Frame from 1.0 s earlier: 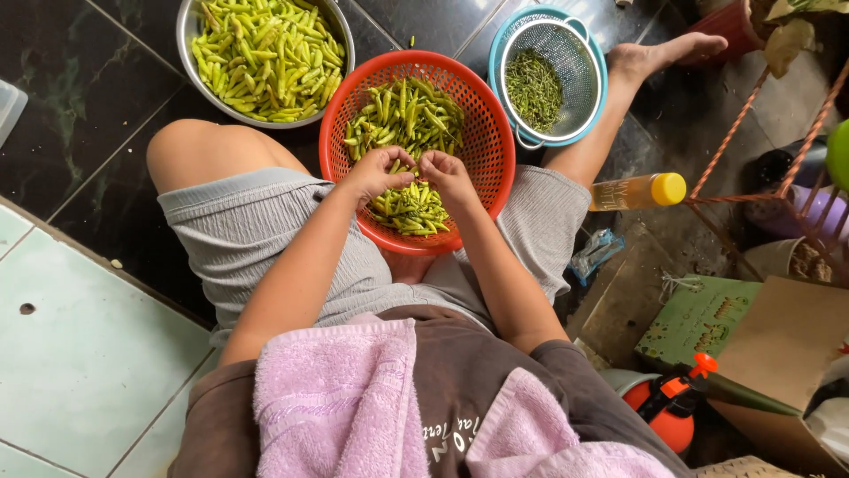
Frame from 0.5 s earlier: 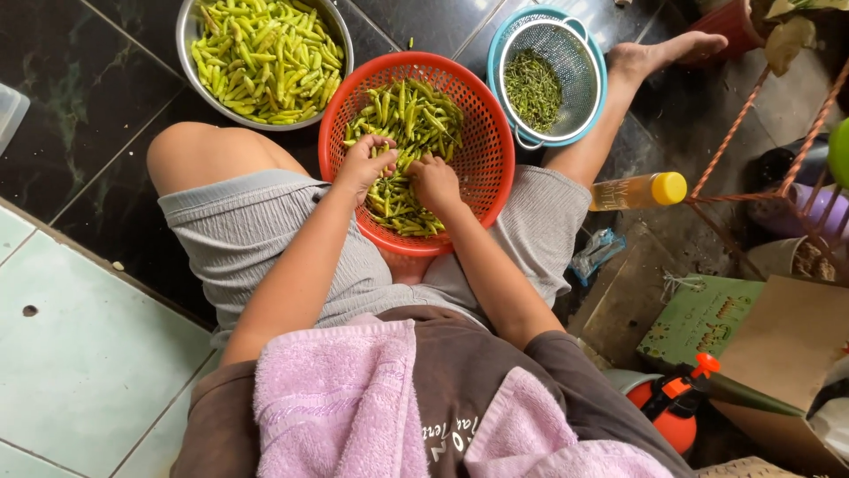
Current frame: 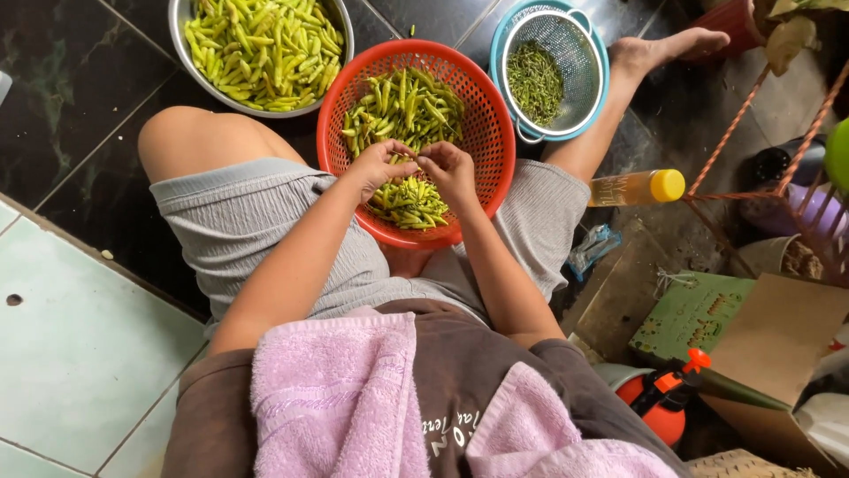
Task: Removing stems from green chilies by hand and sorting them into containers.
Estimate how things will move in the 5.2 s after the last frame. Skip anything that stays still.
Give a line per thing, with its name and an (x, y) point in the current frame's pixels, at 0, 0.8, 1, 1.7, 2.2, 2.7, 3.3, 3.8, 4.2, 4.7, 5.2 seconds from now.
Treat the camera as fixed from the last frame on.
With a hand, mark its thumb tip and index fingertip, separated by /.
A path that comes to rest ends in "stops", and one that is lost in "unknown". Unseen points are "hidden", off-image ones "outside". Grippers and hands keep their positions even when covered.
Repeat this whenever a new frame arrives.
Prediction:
green chili: (406, 159) (392, 154) (392, 154) (368, 136) hidden hidden hidden hidden hidden hidden hidden
green chili: hidden hidden hidden hidden (417, 179) (422, 169) (401, 152) hidden hidden hidden hidden
green chili: hidden hidden hidden hidden hidden hidden (433, 205) (421, 171) (417, 169) (349, 100) hidden
left hand: (418, 166)/(411, 153) (410, 157)/(408, 150) (412, 161)/(407, 151) (368, 104)/(366, 109) (365, 53)/(363, 58) (421, 181)/(424, 172) (406, 160)/(411, 152) (422, 175)/(420, 174) (422, 176)/(419, 170) (363, 105)/(369, 102) (407, 167)/(408, 152)
right hand: (416, 158)/(419, 155) (417, 193)/(426, 189) (422, 193)/(424, 185) (425, 191)/(413, 182) (411, 176)/(412, 173) (422, 168)/(422, 171) (432, 206)/(433, 198) (430, 170)/(430, 171) (426, 169)/(426, 172) (421, 183)/(418, 178) (414, 190)/(416, 181)

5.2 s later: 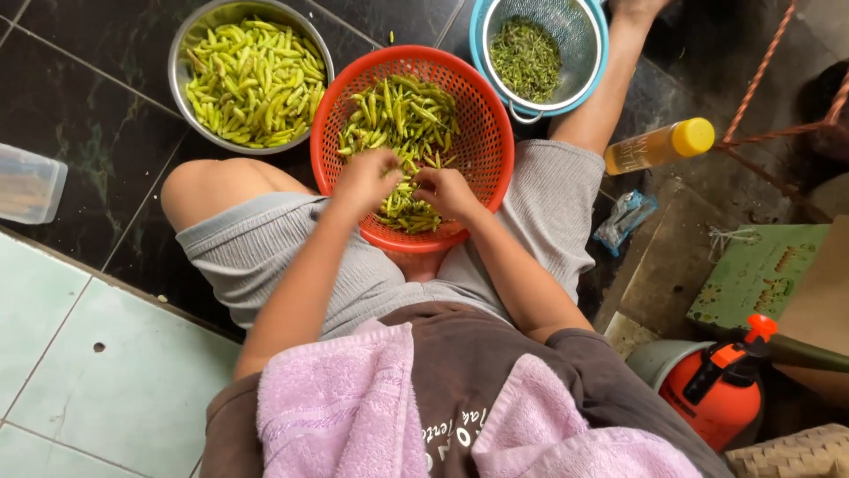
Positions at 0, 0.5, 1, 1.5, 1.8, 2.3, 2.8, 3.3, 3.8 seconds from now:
green chili: (413, 187) (404, 182) (381, 154) hidden hidden hidden hidden hidden hidden
green chili: hidden hidden hidden (409, 175) (401, 168) (360, 147) (389, 168) (386, 192) (390, 188)
left hand: (398, 175)/(397, 160) (403, 185)/(402, 187) (387, 158)/(393, 154) (410, 177)/(401, 169) (402, 156)/(401, 160) (358, 133)/(364, 135) (398, 153)/(394, 154) (391, 172)/(389, 175) (397, 170)/(393, 172)
right hand: (413, 195)/(414, 186) (411, 187)/(413, 181) (413, 188)/(415, 178) (407, 179)/(413, 182) (408, 162)/(411, 166) (381, 205)/(385, 192) (428, 196)/(431, 195) (441, 193)/(443, 186) (441, 189)/(441, 181)

